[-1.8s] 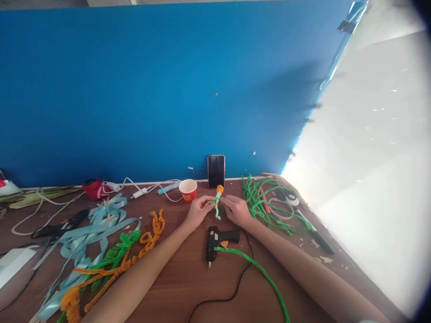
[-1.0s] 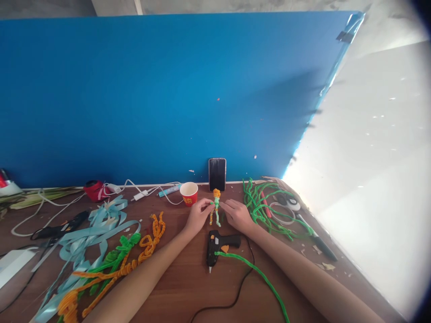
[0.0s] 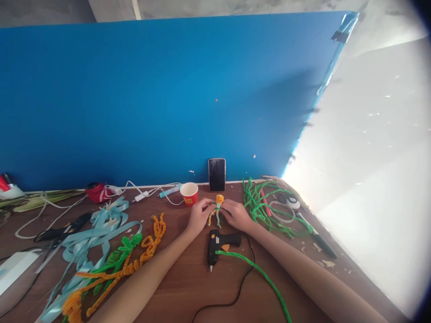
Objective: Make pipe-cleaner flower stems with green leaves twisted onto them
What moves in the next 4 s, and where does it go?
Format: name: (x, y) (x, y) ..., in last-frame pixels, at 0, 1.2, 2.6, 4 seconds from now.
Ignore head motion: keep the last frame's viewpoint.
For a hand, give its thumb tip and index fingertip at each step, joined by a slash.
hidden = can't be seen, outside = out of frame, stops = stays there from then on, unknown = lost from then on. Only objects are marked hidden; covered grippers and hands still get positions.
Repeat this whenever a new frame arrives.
pipe-cleaner doll with orange head: (218, 208) (217, 209) (210, 203) (214, 202)
left hand: (215, 205)/(214, 205) (219, 209)/(221, 206) (212, 201)/(214, 195) (214, 203)/(213, 198)
right hand: (221, 209)/(219, 211) (223, 209)/(219, 209) (225, 205)/(225, 207) (232, 205)/(225, 203)

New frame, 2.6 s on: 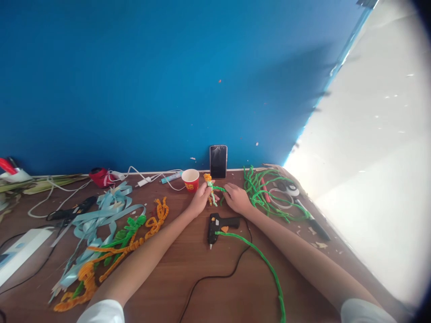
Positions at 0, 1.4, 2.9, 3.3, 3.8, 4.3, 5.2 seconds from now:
pipe-cleaner doll with orange head: (211, 188) (214, 187) (208, 187) (209, 193) (165, 199) (140, 202) (140, 202)
short green pipe cleaner: (222, 189) (225, 189) (226, 200) stops
twisted green pipe-cleaner figure: (128, 231) (128, 231) (128, 231) (128, 231) (128, 231) (135, 226) (168, 203)
twisted orange pipe-cleaner figure: (127, 249) (127, 249) (127, 249) (127, 249) (127, 249) (127, 249) (134, 241)
left hand: (213, 187)/(215, 181) (214, 188)/(213, 184) (208, 177)/(211, 187) (216, 181)/(208, 198) unknown

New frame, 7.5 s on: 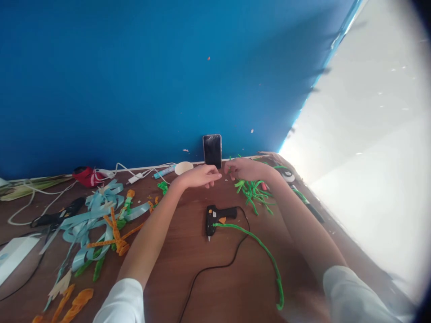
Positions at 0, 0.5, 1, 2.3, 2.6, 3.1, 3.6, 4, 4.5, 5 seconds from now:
short green pipe cleaner: hidden (233, 159) (237, 158) (239, 158) (235, 159) (227, 158) (227, 161) (226, 162) (221, 163) (212, 155)
left hand: (223, 176)/(218, 179) (225, 176)/(223, 174) (237, 188)/(240, 175) (238, 197)/(242, 183) (228, 161)/(230, 156) (219, 161)/(222, 167) (211, 164)/(215, 168) (210, 163)/(212, 168) (222, 168)/(220, 170) (204, 158)/(202, 166)
right hand: (235, 176)/(227, 176) (247, 157)/(237, 157) (249, 158)/(244, 158) (247, 154)/(244, 155) (239, 157)/(235, 160) (236, 153)/(233, 157) (243, 157)/(243, 162) (242, 158)/(245, 163) (230, 163)/(231, 166) (239, 180)/(240, 181)

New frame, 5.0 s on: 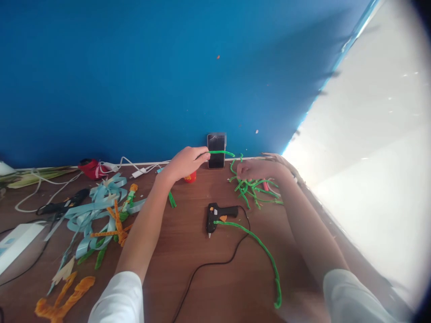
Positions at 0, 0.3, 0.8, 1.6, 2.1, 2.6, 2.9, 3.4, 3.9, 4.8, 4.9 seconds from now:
long green pipe cleaner: (264, 246) (264, 246) (260, 242) (286, 209) (282, 214) (279, 216) (278, 218) (278, 217) (267, 206) (245, 201) (244, 200)
short green pipe cleaner: (216, 153) (207, 149) (205, 151) (224, 159) (223, 156) (223, 153) (220, 149) (220, 153) (219, 163) (204, 191) (204, 193)
left hand: (209, 155)/(206, 163) (201, 151)/(201, 159) (200, 154)/(201, 161) (221, 157)/(222, 167) (225, 162)/(220, 168) (221, 158)/(216, 164) (218, 158)/(214, 165) (217, 167)/(218, 159) (225, 164)/(224, 169) (225, 167)/(224, 174) (228, 171)/(227, 176)
right hand: (241, 178)/(242, 180) (229, 232)/(236, 226) (226, 221)/(229, 223) (235, 169)/(240, 178) (236, 170)/(239, 177) (236, 171)/(240, 179) (234, 176)/(242, 182) (236, 172)/(236, 180) (230, 163)/(230, 169) (225, 160)/(224, 161) (224, 161)/(224, 161)

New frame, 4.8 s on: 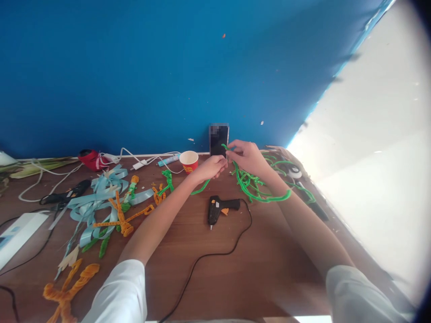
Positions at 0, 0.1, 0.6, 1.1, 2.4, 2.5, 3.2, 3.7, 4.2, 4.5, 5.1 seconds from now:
long green pipe cleaner: (248, 195) (247, 194) (236, 196) (229, 169) (230, 156) (230, 156) (227, 149) (227, 147) (227, 150) (227, 151) (221, 147)
short green pipe cleaner: (205, 184) (206, 186) (210, 182) (213, 149) (226, 145) (226, 145) (222, 142) (222, 141) (227, 145) (225, 149) (220, 155)
left hand: (228, 159)/(227, 167) (231, 163)/(229, 169) (237, 171)/(234, 175) (217, 141)/(218, 148) (225, 152)/(225, 155) (226, 154)/(226, 155) (222, 143)/(227, 146) (220, 143)/(228, 145) (226, 146)/(233, 149) (227, 147)/(232, 150) (223, 144)/(231, 145)
right hand: (229, 153)/(227, 153) (228, 153)/(227, 154) (225, 156)/(222, 158) (226, 157)/(238, 135) (228, 150)/(228, 156) (228, 151)/(229, 156) (230, 148)/(231, 153) (231, 148)/(232, 154) (249, 131)/(241, 136) (235, 143)/(230, 149) (226, 160)/(220, 162)

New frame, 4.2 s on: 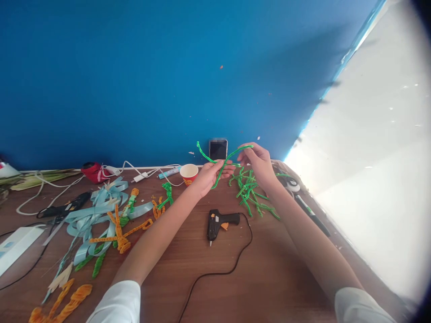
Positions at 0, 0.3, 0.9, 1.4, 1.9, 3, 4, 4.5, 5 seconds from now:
long green pipe cleaner: (226, 164) (226, 165) (220, 162) (219, 160) (219, 160) (225, 167) (230, 177) (232, 182) (229, 175)
short green pipe cleaner: (226, 160) (225, 164) (219, 169) (217, 165) (221, 164) (219, 172) (222, 175) (222, 175) (223, 171)
left hand: (225, 161)/(232, 163) (226, 161)/(231, 164) (223, 159)/(230, 159) (218, 157)/(225, 157) (220, 157)/(222, 160) (224, 161)/(223, 164) (224, 175)/(220, 182) (228, 171)/(226, 174) (228, 171)/(225, 171)
right hand: (246, 147)/(239, 151) (233, 158)/(230, 163) (226, 174)/(220, 176) (223, 175)/(219, 177) (222, 164)/(215, 172) (221, 173)/(224, 180) (228, 168)/(233, 174) (228, 169)/(230, 173) (229, 166)/(229, 170)

